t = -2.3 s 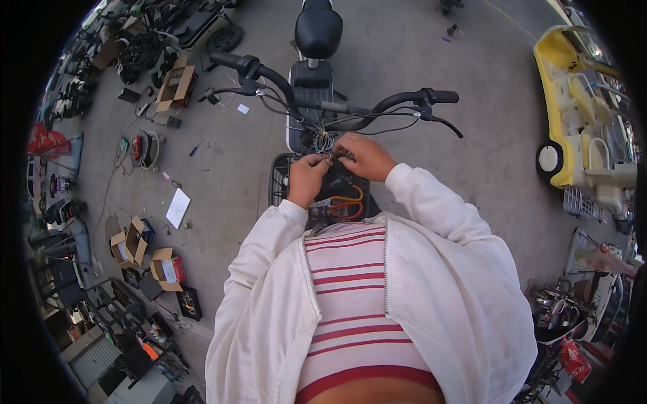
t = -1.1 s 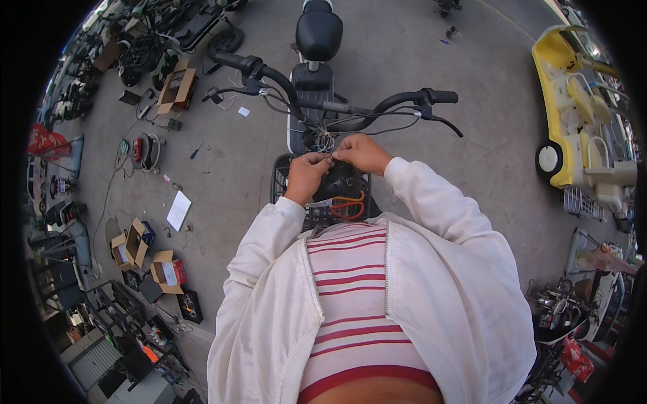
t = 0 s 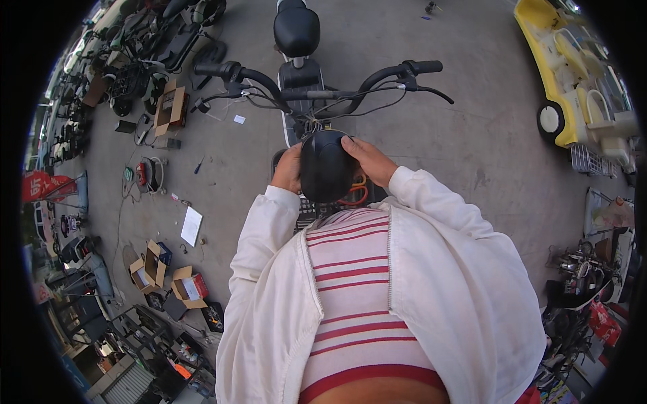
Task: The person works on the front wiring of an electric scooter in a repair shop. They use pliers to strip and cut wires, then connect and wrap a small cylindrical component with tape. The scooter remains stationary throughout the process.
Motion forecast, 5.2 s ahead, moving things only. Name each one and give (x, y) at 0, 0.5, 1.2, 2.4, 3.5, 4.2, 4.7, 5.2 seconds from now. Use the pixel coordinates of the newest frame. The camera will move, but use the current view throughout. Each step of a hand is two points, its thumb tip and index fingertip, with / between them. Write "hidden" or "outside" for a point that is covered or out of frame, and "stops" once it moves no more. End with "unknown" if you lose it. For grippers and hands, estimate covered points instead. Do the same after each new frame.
black headlight housing: (327, 166) (327, 166) (324, 170) (320, 169) (319, 171) (346, 138) (349, 117) (344, 154)
left hand: (310, 142)/(321, 140) (312, 142)/(324, 141) (306, 142)/(319, 141) (304, 142)/(315, 142) (307, 145)/(318, 141) (324, 130)/(333, 124) (319, 119)/(322, 115) (323, 132)/(330, 131)
right hand: (346, 135)/(333, 145) (347, 141)/(344, 146) (299, 125)/(307, 118) (288, 121)/(290, 127) (285, 133)/(302, 127) (300, 106)/(313, 109) (302, 98)/(317, 102) (304, 118)/(318, 108)

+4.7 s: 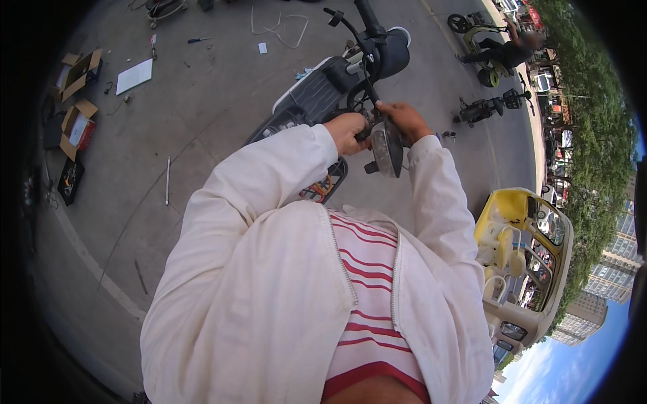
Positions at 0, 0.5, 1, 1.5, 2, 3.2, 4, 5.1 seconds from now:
black headlight housing: (386, 147) (361, 164) (346, 164) (336, 158) (332, 159) (338, 164) (331, 161) (334, 146)
left hand: (367, 126)/(372, 126) (362, 136)/(363, 140) (354, 134)/(360, 142) (346, 129)/(352, 135) (343, 129)/(348, 137) (346, 142)/(345, 145) (343, 145)/(339, 145) (339, 141)/(330, 139)
right hand: (378, 103)/(376, 116) (378, 117)/(381, 122) (372, 115)/(370, 117) (368, 108)/(362, 106) (371, 110)/(357, 106) (379, 157)/(362, 155) (345, 145)/(341, 147) (374, 208)/(365, 205)

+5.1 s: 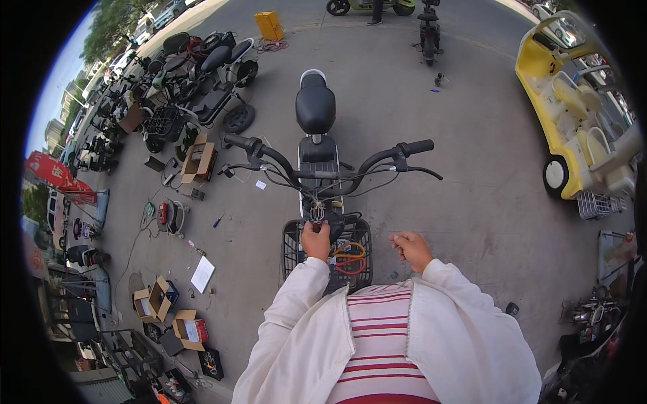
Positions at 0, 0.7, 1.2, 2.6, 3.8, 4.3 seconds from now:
roll of black electrical tape: (227, 171) (227, 171) (227, 171) (227, 171) (245, 159) (244, 158)
electric scooter with basket: (320, 182) (320, 182) (320, 182) (335, 172) (316, 162) (314, 161)
left hand: (327, 220)/(323, 223) (319, 216)/(315, 219) (321, 223)/(317, 225) (414, 149)/(403, 172) (414, 171)/(425, 187) (418, 175)/(429, 192)
right hand: (398, 236)/(392, 239) (488, 229)/(482, 232) (475, 173)/(472, 178) (275, 121)/(263, 126) (243, 152)/(238, 165) (243, 150)/(240, 154)

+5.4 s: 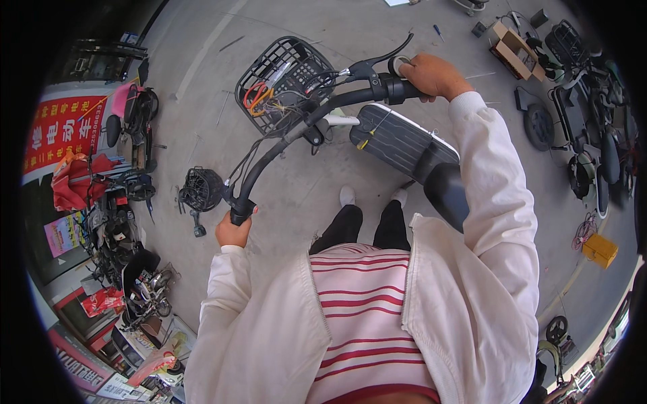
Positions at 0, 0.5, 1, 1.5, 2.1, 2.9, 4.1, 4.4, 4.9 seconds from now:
roll of black electrical tape: (399, 67) (364, 73) (360, 92) (370, 110) (371, 87) (375, 83) (381, 103) (375, 87) (377, 84)
electric scooter with basket: (369, 129) (451, 141) (443, 146) (443, 141) (440, 134) stops
left hand: (249, 216)/(241, 214) (232, 219)/(218, 215) (229, 214)/(199, 209) (231, 215)/(197, 207) (227, 220)/(203, 206) (231, 218)/(206, 210) (227, 220)/(199, 207) (230, 221)/(204, 208) (229, 221)/(212, 216)
right hand: (408, 70)/(417, 88) (375, 83)/(379, 90) (372, 102)/(381, 107) (378, 110)/(395, 111) (380, 95)/(390, 102) (384, 90)/(392, 101) (389, 105)/(400, 100) (384, 93)/(393, 93) (386, 89)/(394, 99)

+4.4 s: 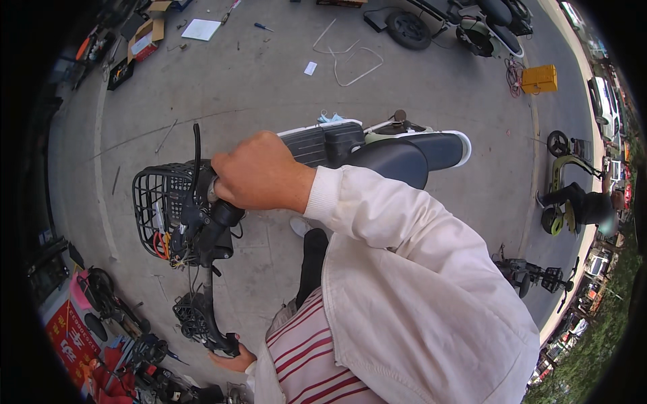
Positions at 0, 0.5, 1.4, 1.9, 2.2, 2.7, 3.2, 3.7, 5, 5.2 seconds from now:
roll of black electrical tape: (215, 190) (215, 183) (225, 128) (215, 102) (203, 101) (339, 273) (353, 334) (277, 331) (146, 224) (141, 223)
electric scooter with basket: (308, 147) (312, 147) (258, 178) (266, 174) (263, 176) (260, 183) (280, 183) (267, 175) stops
left hand: (232, 342)/(208, 350) (231, 342)/(218, 349) (222, 334)/(217, 338) (236, 330)/(231, 334) (235, 330)/(230, 333) (238, 333)/(231, 326) (228, 326)/(215, 313) (242, 341)/(227, 324) (92, 258)/(96, 253) (89, 227)/(94, 223)
right hand: (228, 184)/(237, 174) (227, 178)/(243, 175) (236, 115)/(255, 110) (232, 93)/(244, 85) (219, 85)/(233, 80) (344, 258)/(336, 250) (354, 326)/(351, 321) (281, 320)/(287, 315) (154, 218)/(156, 221) (148, 217)/(151, 218)

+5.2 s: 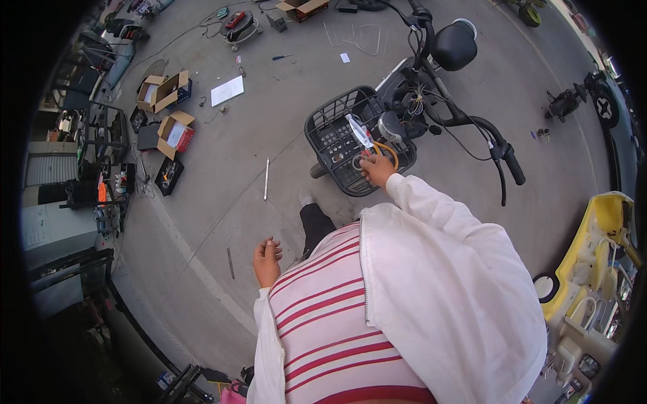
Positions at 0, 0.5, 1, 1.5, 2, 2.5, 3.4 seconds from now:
black headlight housing: (400, 126) (400, 126) (400, 126) (403, 127) (397, 127) (377, 107) (376, 96)
roll of black electrical tape: (361, 163) (332, 144) (363, 2) (395, 9) stops
left hand: (269, 240)/(272, 236) (326, 143)/(330, 149) outside/(361, 6) (393, 7)/(393, 10) (367, 31)/(368, 37) (362, 115)/(388, 93) (391, 69)/(396, 93)
right hand: (360, 161)/(360, 166) (337, 152)/(342, 146) (398, 167)/(395, 168) (403, 141)/(418, 141) (403, 137)/(415, 135) (381, 117)/(389, 130) (389, 124)/(397, 121)

